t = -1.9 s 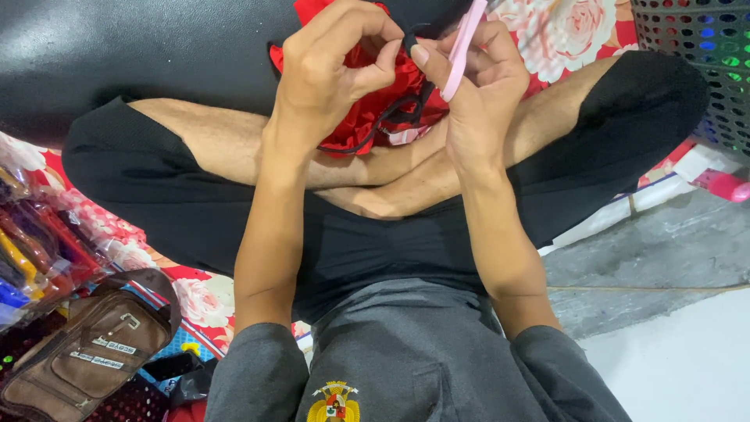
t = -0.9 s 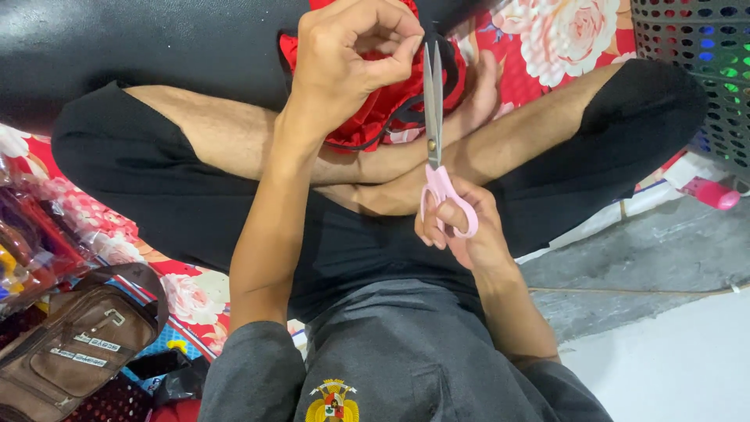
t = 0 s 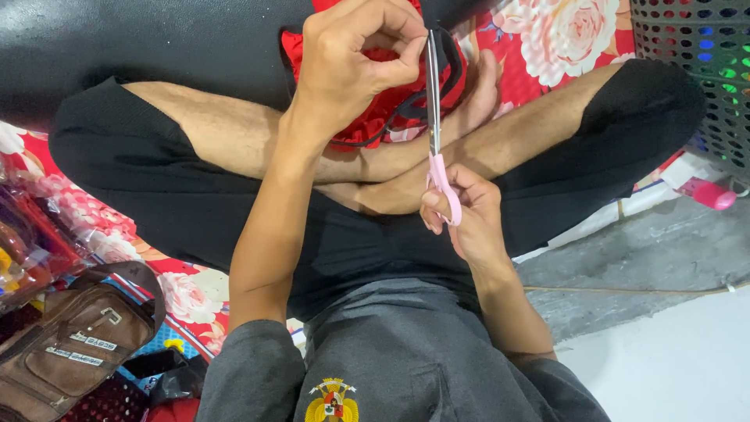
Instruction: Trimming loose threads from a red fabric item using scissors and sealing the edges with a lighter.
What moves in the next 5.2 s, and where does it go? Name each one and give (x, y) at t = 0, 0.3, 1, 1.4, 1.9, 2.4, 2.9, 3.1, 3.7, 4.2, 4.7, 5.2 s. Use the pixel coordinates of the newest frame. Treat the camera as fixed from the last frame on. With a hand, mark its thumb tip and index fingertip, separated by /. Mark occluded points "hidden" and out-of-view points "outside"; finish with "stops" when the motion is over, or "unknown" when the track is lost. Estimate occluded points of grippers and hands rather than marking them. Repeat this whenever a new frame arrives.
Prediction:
pink-handled scissors: (435, 147) (437, 144) (522, 103) (598, 71) (700, 122) (660, 126) (514, 28) (506, 26) (513, 30) (522, 40) (479, 116) (497, 118)
red fabric garment with black trim: (384, 100) (383, 101) (387, 87) (371, 69) (371, 69) (371, 69) (387, 96) (387, 99) (387, 105) (385, 89) stops
left hand: (422, 46)/(419, 36) (421, 47)/(416, 35) (408, 20)/(409, 14) (483, 149)/(476, 146) (572, 83)/(563, 64) (571, 110)/(570, 81) (421, 48)/(418, 25) (416, 39)/(414, 34) (421, 51)/(431, 30) (431, 99)/(430, 49) (424, 97)/(425, 49) (428, 97)/(422, 43)
right hand: (426, 196)/(432, 191) (427, 194)/(435, 191) (482, 150)/(494, 148) (548, 110)/(558, 111) (643, 144)/(641, 145) (600, 160)/(605, 164) (456, 85)/(493, 74) (445, 85)/(482, 73) (449, 94)/(482, 75) (457, 92)/(492, 81) (449, 171)/(486, 151) (463, 178)/(493, 148)

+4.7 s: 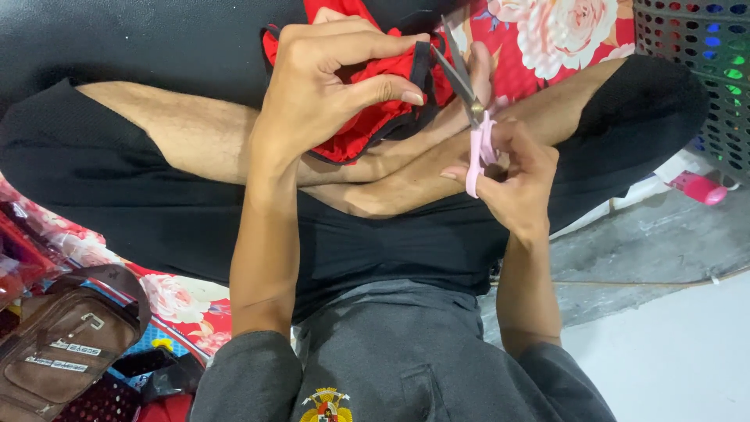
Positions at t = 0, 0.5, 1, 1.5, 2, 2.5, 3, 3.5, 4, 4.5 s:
pink-handled scissors: (477, 114) (495, 116) (502, 118) (497, 115) (492, 137) (527, 125) (704, 152) (649, 195) (616, 168) (593, 149)
red fabric garment with black trim: (375, 84) (377, 84) (378, 79) (378, 79) (378, 78) (377, 75) (380, 90) (376, 78) (342, 69) (308, 51)
left hand: (419, 100)/(420, 48) (424, 100)/(418, 42) (424, 101)/(418, 44) (423, 100)/(417, 43) (425, 94)/(417, 42) (423, 90)/(415, 34) (419, 77)/(408, 21) (396, 44)/outside (370, 31)/outside (333, 12)/outside
right hand: (445, 172)/(484, 152) (460, 178)/(491, 147) (464, 178)/(496, 149) (461, 177)/(494, 149) (461, 182)/(500, 165) (477, 175)/(518, 159) (605, 169)/(656, 168) (612, 226)/(635, 227) (555, 176)/(554, 174) (580, 179)/(593, 170)

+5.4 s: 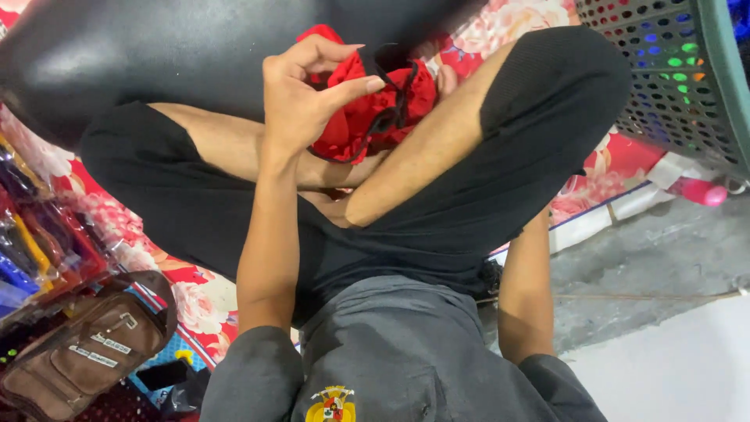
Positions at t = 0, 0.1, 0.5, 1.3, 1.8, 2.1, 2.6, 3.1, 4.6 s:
red fabric garment with black trim: (369, 108) (366, 108) (353, 109) (336, 114) (336, 115) (338, 110) (333, 110) (336, 117) (333, 116)
red lighter with metal top: hidden hidden (640, 159) (399, 66) (374, 69) (406, 63) (409, 78) (405, 66) (402, 63)
left hand: (376, 86)/(361, 54) (372, 87)/(356, 62) (362, 87)/(348, 71) (360, 87)/(340, 75) (361, 93)/(342, 70) (359, 87)/(338, 68) (354, 84)/(334, 68) (360, 94)/(341, 73) (356, 88)/(332, 64)
right hand: (585, 138)/(591, 120) (592, 138)/(598, 120) (663, 127)/(681, 130) (413, 51)/(389, 36) (380, 54)/(371, 70) (424, 50)/(385, 43) (429, 60)/(378, 39) (417, 58)/(399, 25) (410, 65)/(386, 55)

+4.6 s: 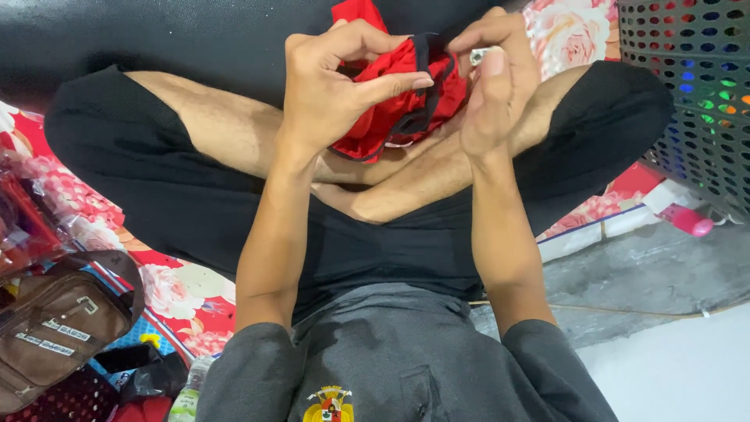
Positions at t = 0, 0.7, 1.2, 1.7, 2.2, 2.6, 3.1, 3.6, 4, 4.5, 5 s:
red fabric garment with black trim: (393, 103) (389, 103) (391, 104) (383, 107) (389, 105) (384, 105) (378, 98) (389, 91) (389, 92) (380, 98) (389, 94)
red lighter with metal top: (478, 57) (462, 56) (443, 58) (446, 105) (480, 94) (475, 86) (453, 94) (466, 115) (465, 120) (462, 109) (474, 101)
left hand: (421, 77)/(405, 48) (419, 77)/(399, 52) (415, 70)/(401, 49) (412, 69)/(390, 48) (413, 80)/(393, 47) (409, 85)/(394, 38) (385, 91)/(395, 44) (392, 79)/(390, 55) (391, 76)/(387, 58) (397, 73)/(390, 39) (396, 53)/(387, 42)
right hand: (491, 60)/(459, 47) (479, 41)/(450, 34) (463, 45)/(433, 53) (467, 115)/(423, 40) (519, 102)/(475, 24) (421, 78)/(450, 45) (414, 71)/(423, 56) (442, 62)/(447, 58) (438, 64)/(443, 66) (416, 88)/(436, 40) (418, 73)/(435, 49)

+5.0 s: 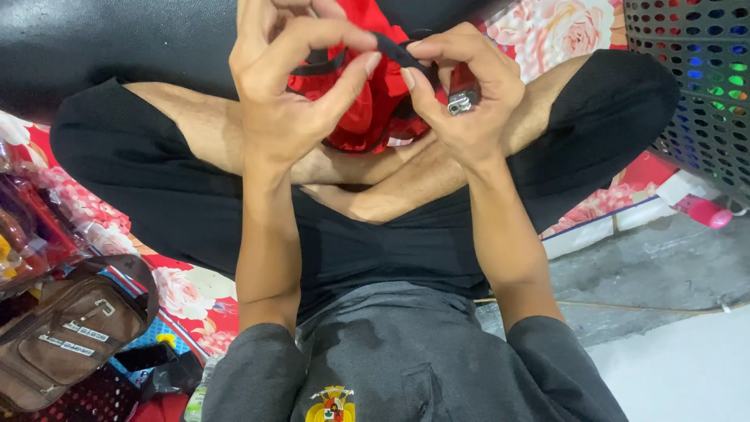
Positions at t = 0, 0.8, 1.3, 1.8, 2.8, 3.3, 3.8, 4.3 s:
red fabric garment with black trim: (375, 94) (375, 104) (374, 106) (376, 105) (374, 106) (375, 107) (380, 104) (415, 82)
red lighter with metal top: (462, 97) (450, 96) (447, 96) (449, 92) (442, 92) (442, 87) (456, 87) (609, 183)
left hand: (378, 53)/(366, 42) (388, 58)/(384, 35) (392, 53)/(386, 36) (392, 48)/(384, 34) (387, 47)/(383, 31) (387, 43)/(383, 27) (389, 43)/(381, 34) (384, 44)/(391, 23)
right hand: (405, 72)/(419, 47) (398, 68)/(412, 51) (396, 67)/(410, 53) (398, 66)/(412, 50) (393, 62)/(407, 45) (395, 62)/(410, 42) (410, 67)/(427, 45) (595, 186)/(609, 168)

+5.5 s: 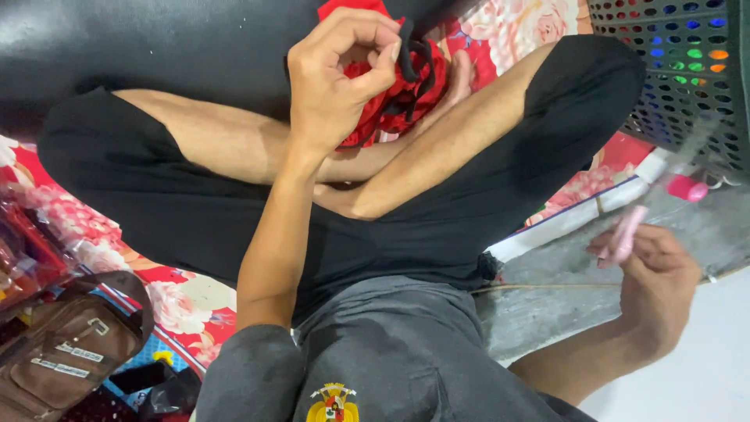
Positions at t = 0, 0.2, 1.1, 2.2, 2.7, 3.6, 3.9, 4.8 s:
pink-handled scissors: (645, 197) (595, 185) (441, 160) (435, 155) (443, 158) (434, 157) (433, 153) (436, 159)
red fabric garment with black trim: (396, 91) (392, 102) (347, 78) (345, 79) (347, 79) (366, 79) (364, 77) (371, 79)
left hand: (393, 50)/(391, 44) (399, 57)/(398, 50) (407, 66)/(401, 59) (407, 60)/(399, 55) (411, 56)/(409, 36) (423, 59)/(416, 44) (421, 54)/(415, 38) (416, 51)/(408, 39)
right hand: (617, 250)/(625, 229) (559, 250)/(561, 203) (468, 202)/(443, 200) (450, 201)/(439, 195) (456, 205)/(444, 196) (443, 201)/(434, 197) (439, 196)/(433, 193) (438, 205)/(438, 199)

